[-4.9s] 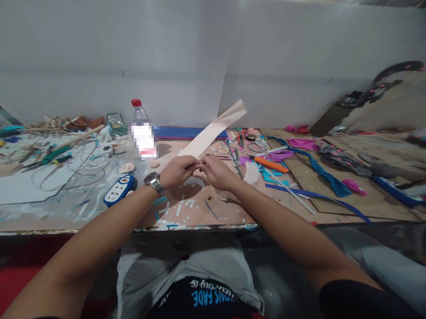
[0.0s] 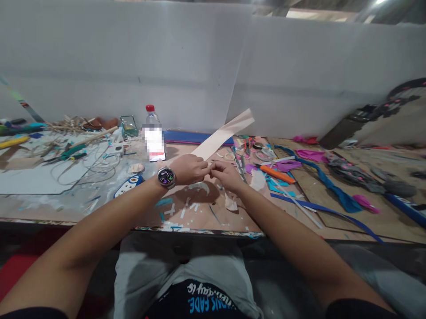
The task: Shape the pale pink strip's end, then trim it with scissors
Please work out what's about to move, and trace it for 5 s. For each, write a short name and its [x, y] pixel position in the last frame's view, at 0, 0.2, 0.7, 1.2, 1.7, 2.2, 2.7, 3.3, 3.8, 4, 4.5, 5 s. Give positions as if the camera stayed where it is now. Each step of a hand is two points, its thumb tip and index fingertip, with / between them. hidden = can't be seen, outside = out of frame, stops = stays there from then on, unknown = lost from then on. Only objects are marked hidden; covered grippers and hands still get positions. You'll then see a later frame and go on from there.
small pale pink strip: [210, 167] [205, 170] [202, 172] [203, 173] [203, 173] [204, 173] [204, 170] stops
left hand: [204, 172]/[202, 173] [205, 171]/[198, 176] [204, 167]/[201, 181] [206, 169]/[200, 181] [203, 173]/[199, 178] [202, 172]/[201, 175] [202, 171]/[201, 171] [203, 169]/[200, 171] [203, 169]/[203, 170] stops

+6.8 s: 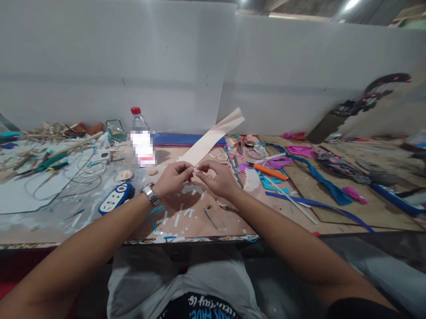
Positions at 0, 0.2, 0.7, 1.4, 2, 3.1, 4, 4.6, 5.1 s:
left hand: [196, 167]/[194, 175] [197, 168]/[195, 174] [198, 170]/[197, 175] [198, 171]/[198, 172] [198, 172]/[197, 174] stops

